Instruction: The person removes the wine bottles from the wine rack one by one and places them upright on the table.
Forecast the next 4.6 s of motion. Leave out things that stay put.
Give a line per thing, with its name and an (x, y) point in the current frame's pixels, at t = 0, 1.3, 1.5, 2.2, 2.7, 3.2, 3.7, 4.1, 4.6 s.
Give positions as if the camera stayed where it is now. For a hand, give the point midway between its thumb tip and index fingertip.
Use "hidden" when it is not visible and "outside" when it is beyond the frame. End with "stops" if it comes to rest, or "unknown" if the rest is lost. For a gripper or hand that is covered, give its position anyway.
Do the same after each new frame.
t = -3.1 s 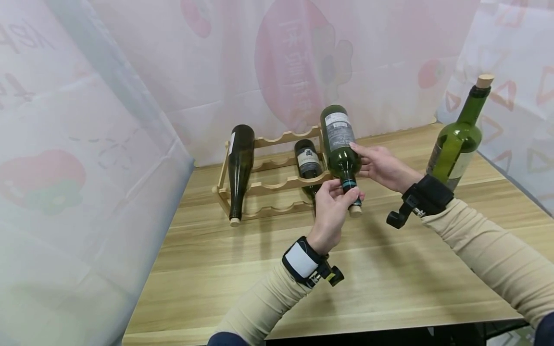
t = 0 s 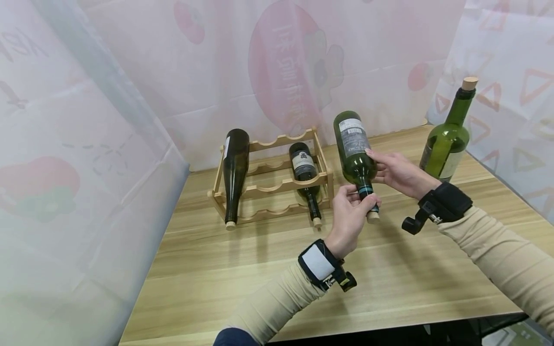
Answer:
green wine bottle with grey label and teal-striped neck: (357, 159) (367, 160) (368, 160) (372, 161) (374, 162) (375, 162) (377, 163) (376, 160) (371, 161)
left hand: (362, 190) (373, 192) (374, 192) (379, 193) (381, 193) (382, 193) (382, 194) (380, 190) (375, 190)
right hand: (356, 156) (366, 158) (369, 158) (374, 159) (375, 159) (377, 159) (378, 161) (383, 150) (369, 166)

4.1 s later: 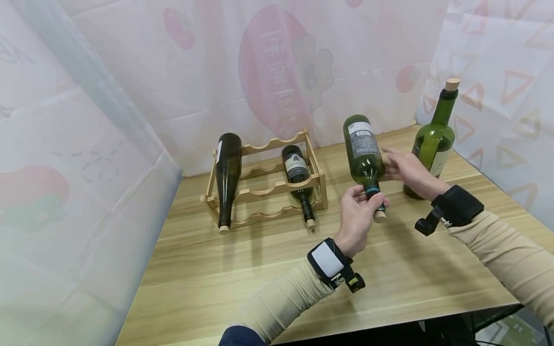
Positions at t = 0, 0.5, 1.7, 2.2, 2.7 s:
left hand: (370, 190) (365, 189) (350, 174) (354, 172) (348, 153)
right hand: (372, 151) (360, 166) (351, 165) stops

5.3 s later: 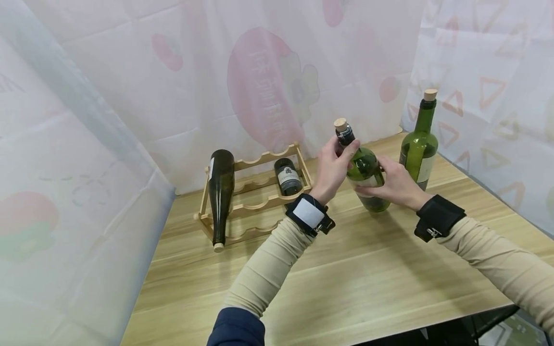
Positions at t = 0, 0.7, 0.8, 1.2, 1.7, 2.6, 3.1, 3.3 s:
green wine bottle with grey label and teal-striped neck: (364, 170) (372, 169) (372, 169) (375, 169) stops
left hand: (349, 141) (357, 139) (358, 138) (363, 138) (368, 137) (374, 134) stops
right hand: (354, 176) (360, 175) (361, 175) (363, 174) (365, 172) stops

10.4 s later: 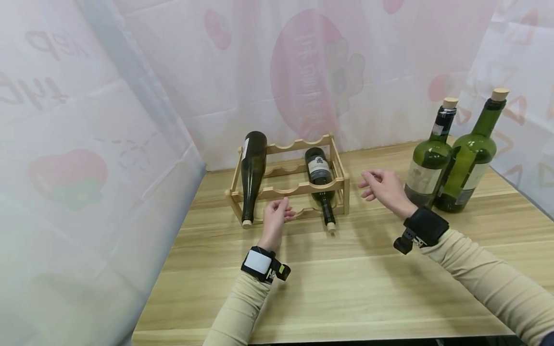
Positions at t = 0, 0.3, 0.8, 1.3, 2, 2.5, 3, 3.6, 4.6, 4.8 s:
left hand: (280, 198) (273, 202) (265, 210) (248, 214) (243, 197) (245, 196) (246, 197) (247, 196) (250, 193) (253, 193)
right hand: (353, 172) (350, 174) (348, 177) (348, 178) (350, 178) (350, 179) (350, 179) (349, 177) (343, 167) (339, 164)

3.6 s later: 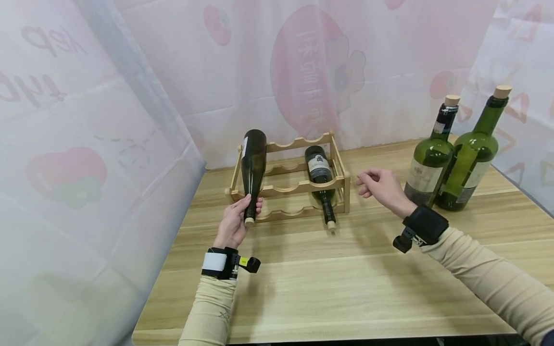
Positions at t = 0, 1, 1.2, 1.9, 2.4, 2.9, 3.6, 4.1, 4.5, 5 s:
slender dark tapered wine bottle: (254, 170) (256, 165) (259, 163) (275, 158) (288, 159) (292, 162) (301, 161) (307, 160) (311, 160) (317, 159)
left hand: (247, 195) (249, 192) (252, 192) (272, 188) (284, 190) (291, 192) (302, 192) (311, 191) (315, 190) (321, 190)
right hand: (349, 176) (343, 166) (340, 163) (302, 163) (284, 165) (285, 170) (295, 168) (301, 166) (306, 166) (311, 166)

